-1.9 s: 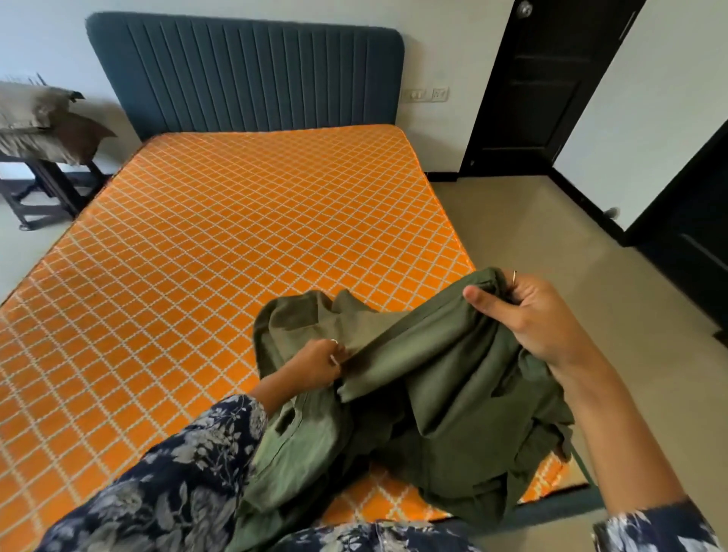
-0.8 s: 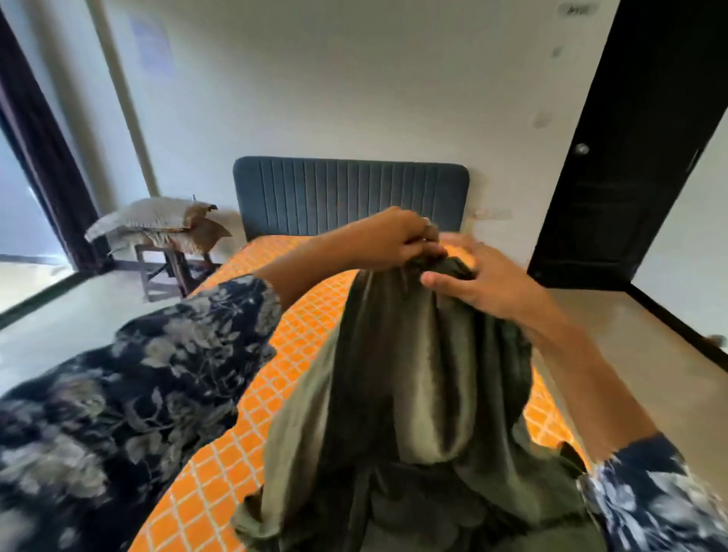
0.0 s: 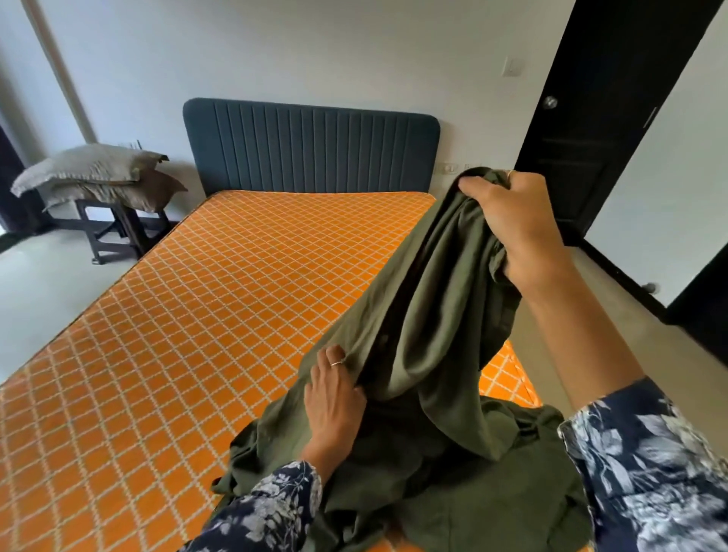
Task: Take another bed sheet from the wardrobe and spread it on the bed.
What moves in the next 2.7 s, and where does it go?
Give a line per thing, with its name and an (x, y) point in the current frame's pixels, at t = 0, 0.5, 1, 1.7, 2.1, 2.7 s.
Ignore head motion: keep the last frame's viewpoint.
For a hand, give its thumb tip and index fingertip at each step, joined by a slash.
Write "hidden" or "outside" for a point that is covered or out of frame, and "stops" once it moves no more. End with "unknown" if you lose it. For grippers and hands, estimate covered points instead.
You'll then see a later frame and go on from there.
olive green bed sheet: (421, 393) (434, 370) (364, 345) (398, 363) (388, 395) (350, 384)
left hand: (352, 388)/(342, 356) (236, 401)/(246, 401) (375, 199)/(357, 213) (342, 408)/(321, 381) (245, 380)/(258, 389) (370, 230)/(351, 241)
right hand: (464, 175)/(467, 196) (565, 134)/(565, 139) (384, 219)/(385, 187) (422, 187)/(422, 190) (458, 192)/(455, 194) (357, 242)/(368, 248)

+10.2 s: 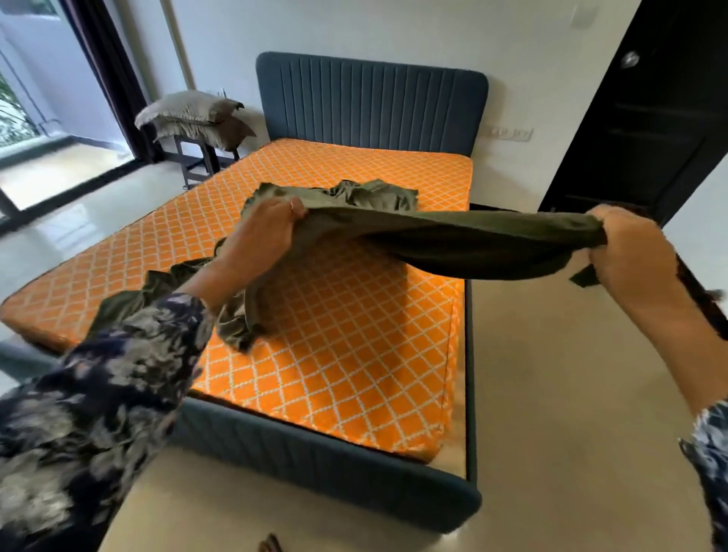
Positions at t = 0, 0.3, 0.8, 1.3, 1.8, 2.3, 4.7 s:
olive green bed sheet: (347, 225) (340, 307) (327, 311) (327, 311) (327, 311) (292, 273) (183, 295)
left hand: (288, 208)/(296, 215) (346, 408)/(340, 414) (297, 470)/(292, 479) (127, 436)/(124, 442) (32, 381)/(33, 385) (87, 319)/(84, 322) outside
right hand: (600, 235)/(588, 223) (615, 440)/(574, 409) (497, 463)/(496, 471) (255, 374)/(258, 378) (148, 319)/(152, 323) (175, 288)/(180, 301) outside

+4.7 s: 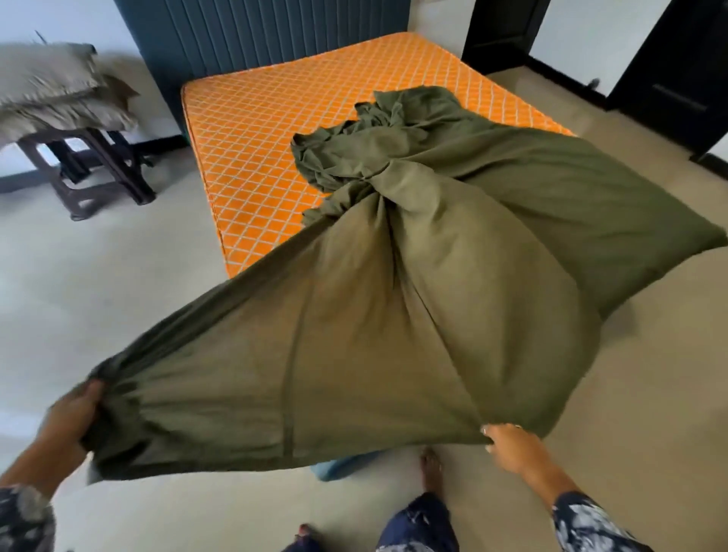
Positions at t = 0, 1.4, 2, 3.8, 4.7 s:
olive green bed sheet: (427, 267) (424, 235) (417, 223) (351, 239) (380, 217)
left hand: (125, 375)/(132, 381) (254, 266)/(260, 281) (309, 171)/(331, 173) (160, 139)/(171, 151) (200, 168)/(201, 168)
right hand: (495, 447)/(483, 433) (323, 266)/(311, 266) (224, 240)/(283, 275) (163, 381)/(178, 381) (214, 134)/(241, 169)

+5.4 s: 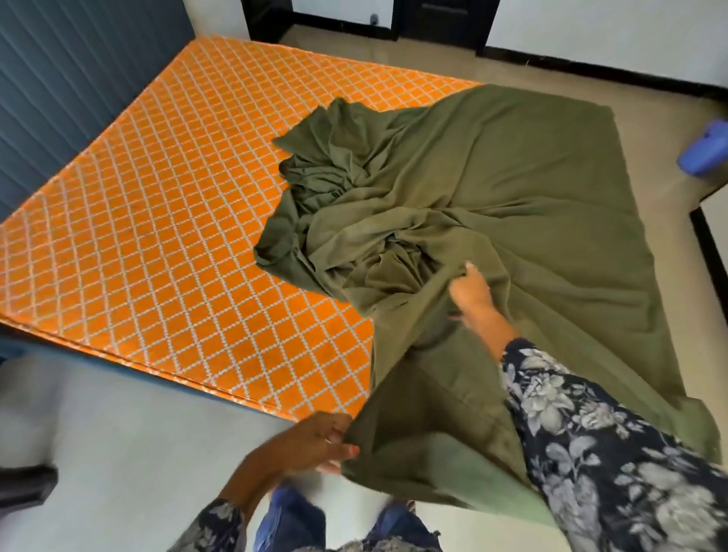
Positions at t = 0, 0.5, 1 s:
olive green bed sheet: (466, 262) (343, 242) (319, 231)
left hand: (363, 459)/(363, 444) (203, 277)/(168, 298) (202, 225)/(224, 227)
right hand: (451, 277)/(453, 261) (178, 311)/(168, 320) (195, 315)/(181, 335)

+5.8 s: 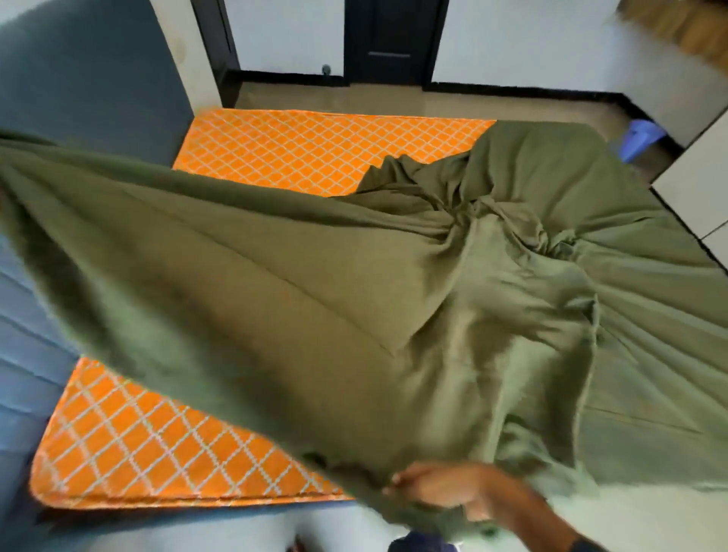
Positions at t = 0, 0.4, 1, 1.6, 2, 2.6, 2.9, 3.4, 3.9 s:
olive green bed sheet: (455, 302) (396, 340) (273, 329) (202, 371) (193, 340) (171, 340) (196, 353) (236, 351) (245, 369)
right hand: (379, 492)/(381, 507) (300, 506)/(312, 499) (160, 349)/(116, 318) (247, 289)/(247, 286) unknown

